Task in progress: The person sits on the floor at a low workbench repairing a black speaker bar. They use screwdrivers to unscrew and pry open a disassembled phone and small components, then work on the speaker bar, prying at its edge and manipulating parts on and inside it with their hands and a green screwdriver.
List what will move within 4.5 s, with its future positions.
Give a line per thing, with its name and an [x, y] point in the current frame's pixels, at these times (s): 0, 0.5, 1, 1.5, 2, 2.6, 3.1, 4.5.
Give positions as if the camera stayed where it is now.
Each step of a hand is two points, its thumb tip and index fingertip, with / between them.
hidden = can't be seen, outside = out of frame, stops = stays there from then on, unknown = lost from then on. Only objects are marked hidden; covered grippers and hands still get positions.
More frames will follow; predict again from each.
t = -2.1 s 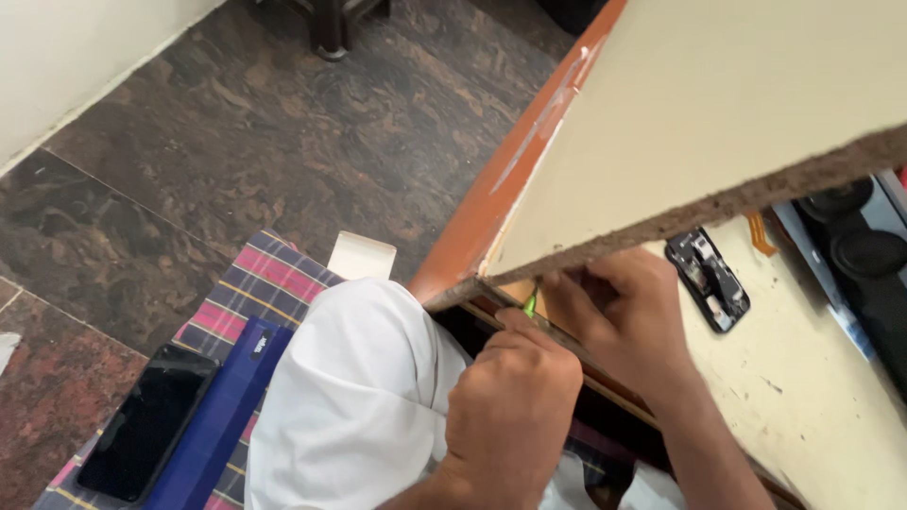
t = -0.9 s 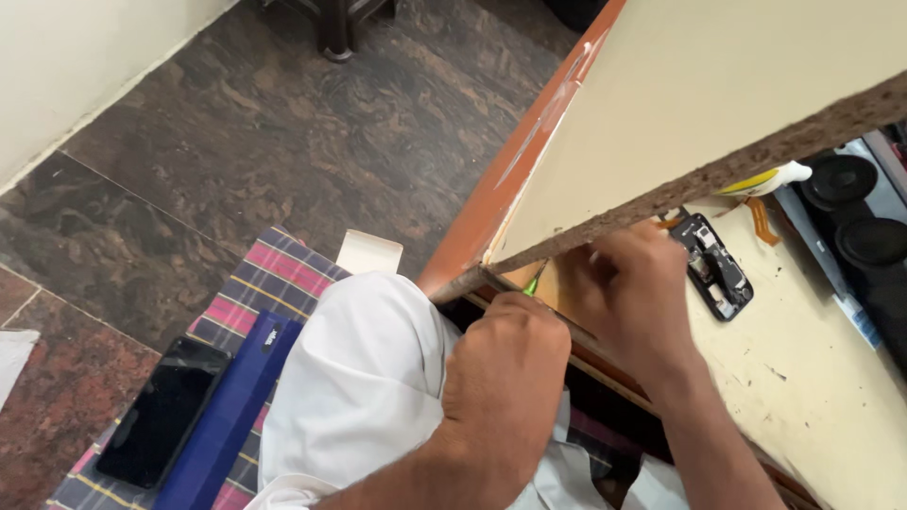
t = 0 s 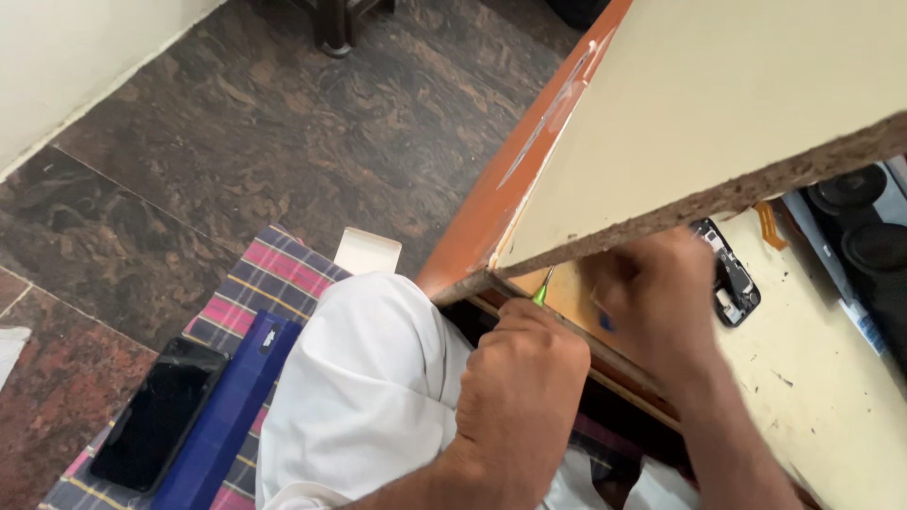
green screwdriver: [540, 296] [532, 292] [520, 291] [510, 291] [478, 255] [495, 274] [494, 289] [579, 347]
left hand: [512, 341]/[503, 345] [532, 310]/[519, 343] [527, 297]/[507, 353] [500, 294]/[493, 335] [476, 244]/[474, 261] [488, 260]/[479, 311] [495, 285]/[487, 319] [532, 316]/[563, 330]
right hand: [598, 265]/[598, 265] [586, 263]/[581, 257] [593, 281]/[586, 278] [547, 273]/[544, 259] [521, 234]/[520, 226] [532, 259]/[528, 238] [561, 226]/[558, 210] [632, 412]/[645, 388]

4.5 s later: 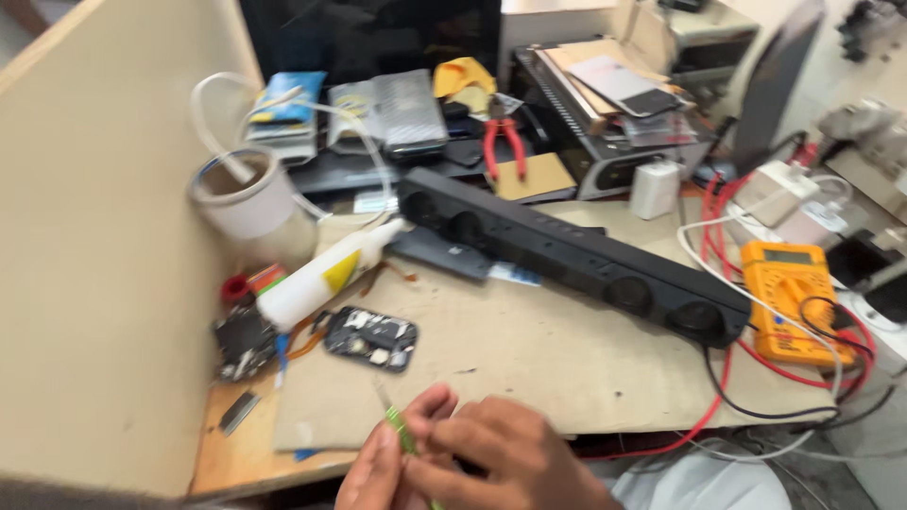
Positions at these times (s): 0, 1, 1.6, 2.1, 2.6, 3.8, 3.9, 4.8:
green screwdriver: [405, 439] [845, 348] [566, 292] [408, 260] [538, 198] hidden hidden [656, 403]
black speaker bar: [567, 258] [523, 252] [573, 434] outside [540, 484] [534, 366] [557, 362] [602, 383]
disassembled black phone: [370, 339] [370, 339] [370, 339] [389, 324] [515, 251] [557, 239] stops
left hand: [384, 434]/[425, 418] [515, 302]/[529, 242] [519, 443]/[514, 413] outside [528, 479]/[514, 471] [470, 394]/[471, 357] [504, 379]/[502, 342] [516, 436]/[509, 422]
right hand: [435, 475]/[408, 457] [885, 377]/[856, 362] [657, 335]/[665, 286] [411, 359]/[428, 306] [538, 277]/[548, 234] unknown

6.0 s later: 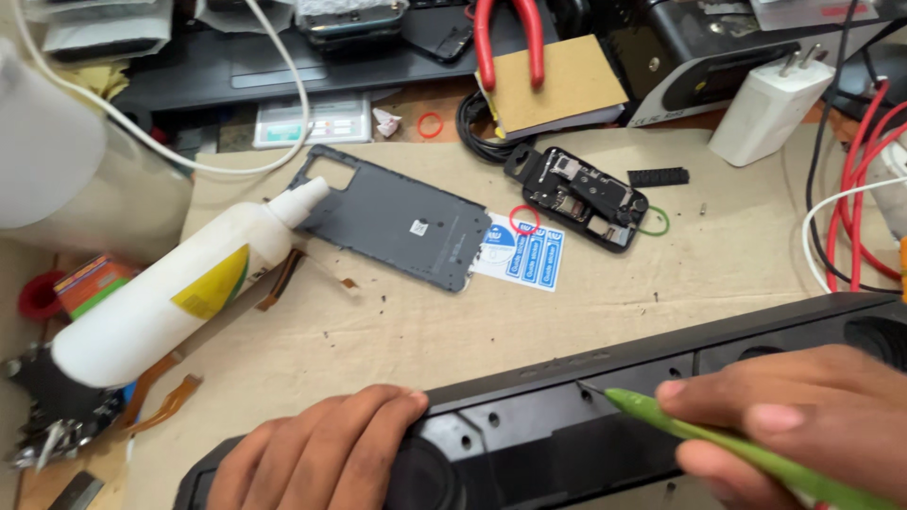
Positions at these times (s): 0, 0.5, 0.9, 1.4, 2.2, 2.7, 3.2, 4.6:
green screwdriver: [737, 450] [723, 437] [714, 397] [714, 401] [710, 314] [677, 291] [552, 310] [557, 217]
black speaker bar: [595, 422] [585, 424] [589, 412] [611, 407] [568, 433] [556, 432] [493, 443] [537, 385]
left hand: [394, 447]/[401, 402] [499, 498]/[420, 377] [534, 496]/[451, 363] [523, 468]/[486, 355] [454, 494]/[404, 359] [463, 479]/[405, 352] [432, 372]/[359, 322] [565, 253]/[540, 248]
right hand: [695, 439]/[753, 381] [674, 410]/[701, 375] [677, 392]/[696, 349] [680, 390]/[710, 346] [697, 308]/[771, 331] [656, 297]/[695, 293] [646, 109]/[672, 251] [525, 212]/[624, 225]

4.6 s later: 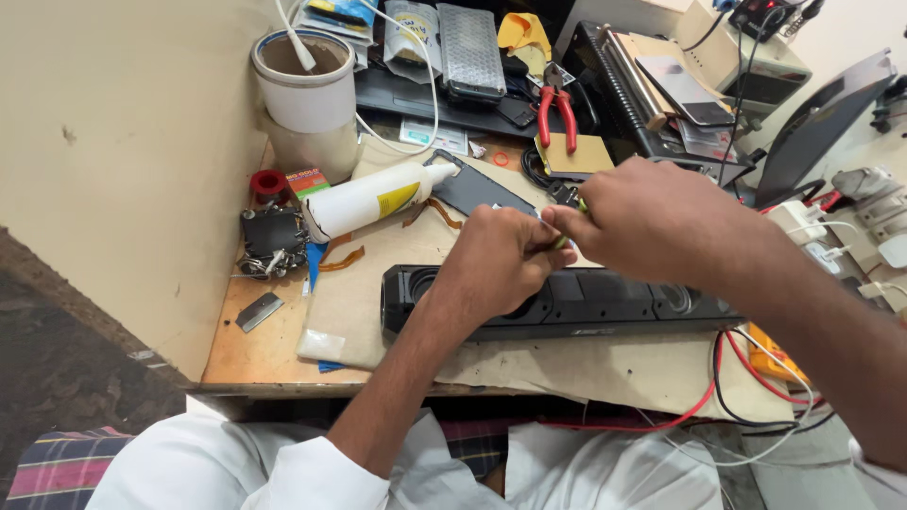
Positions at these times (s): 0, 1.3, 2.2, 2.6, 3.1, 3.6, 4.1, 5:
green screwdriver: [570, 231] [542, 239] [547, 238] [550, 237] [543, 237] [545, 240] [542, 227] [509, 181]
black speaker bar: [567, 302] [567, 302] [567, 302] [567, 302] [567, 302] [567, 302] [567, 302] [547, 253]
left hand: [570, 256]/[552, 253] [551, 257]/[534, 243] [557, 255]/[533, 249] [550, 255]/[543, 239] [558, 260]/[560, 241] [539, 261]/[537, 241] [546, 258]/[514, 242] [510, 264]/[484, 217]
right hand: [556, 220]/[608, 243] [529, 203]/[597, 222] [521, 199]/[602, 235] [519, 205]/[595, 246] [511, 200]/[576, 202] [512, 209]/[553, 192] [535, 195]/[592, 216] [495, 168]/[509, 185]

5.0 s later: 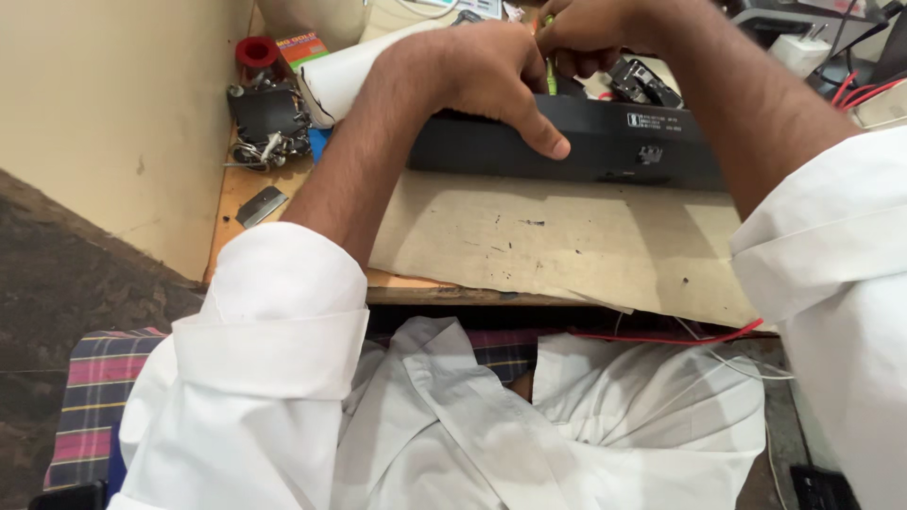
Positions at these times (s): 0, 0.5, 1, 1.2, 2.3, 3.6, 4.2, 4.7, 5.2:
green screwdriver: [548, 64] [549, 64] [562, 69] [582, 66] hidden hidden hidden hidden [586, 124]
black speaker bar: [595, 142] [591, 140] [614, 168] [618, 179] [621, 192] stops
left hand: [547, 162]/[518, 107] [544, 157]/[515, 109] [543, 166]/[527, 118] [539, 203]/[530, 120] [567, 165]/[557, 151] [580, 160]/[579, 139] [585, 155]/[566, 137] [585, 155]/[564, 132] [581, 157]/[549, 140]
right hand: [533, 47]/[549, 69] [527, 37]/[549, 72] [545, 22]/[587, 57] [564, 30]/[622, 60] [565, 118]/[622, 135] [557, 102]/[633, 119] [575, 85]/[570, 39] [582, 79]/[564, 36] [588, 81]/[571, 34]

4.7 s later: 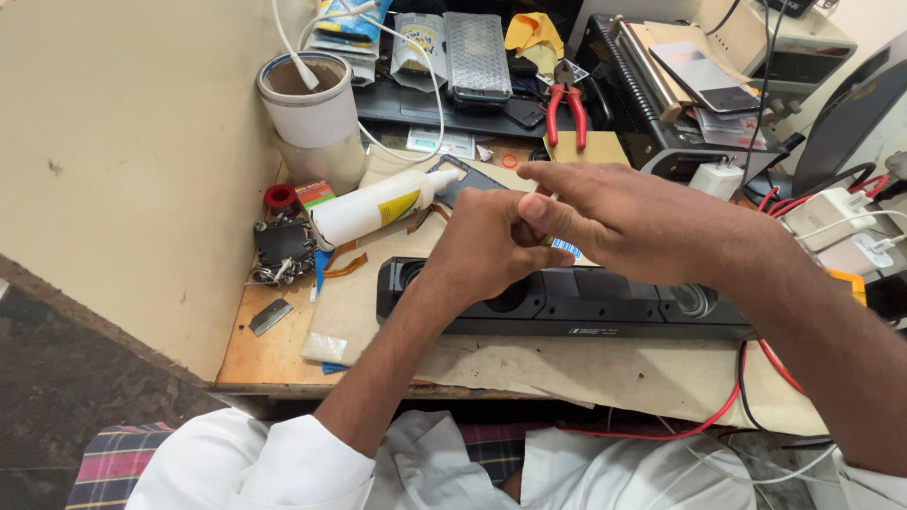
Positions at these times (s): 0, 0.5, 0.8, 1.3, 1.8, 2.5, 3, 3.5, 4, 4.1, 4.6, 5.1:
green screwdriver: hidden [552, 236] [553, 235] [555, 234] [559, 261] [597, 374] [664, 341] [680, 389] [593, 365] [583, 349] [601, 311] [591, 299]
black speaker bar: [570, 299] [570, 299] [570, 299] [570, 299] [568, 298] [590, 314] [576, 319] [582, 324] [571, 302] stops
left hand: [556, 260]/[536, 240] [554, 260]/[526, 246] [556, 264]/[534, 241] [571, 274]/[539, 237] [526, 359]/[497, 293] [523, 380]/[524, 356] [564, 395]/[524, 333] [537, 440]/[523, 322] [541, 402]/[525, 300] [544, 393]/[524, 295] [582, 326]/[599, 293] [569, 321]/[581, 307]
right hand: [533, 209]/[527, 170] [538, 210]/[532, 168] [533, 213]/[530, 166] [543, 198]/[553, 190] [555, 278]/[541, 248] [612, 380]/[593, 357] [661, 353]/[642, 324] [682, 401]/[670, 372] [622, 368]/[684, 375] [600, 353]/[655, 355] [566, 325]/[564, 244] [565, 310]/[547, 226]

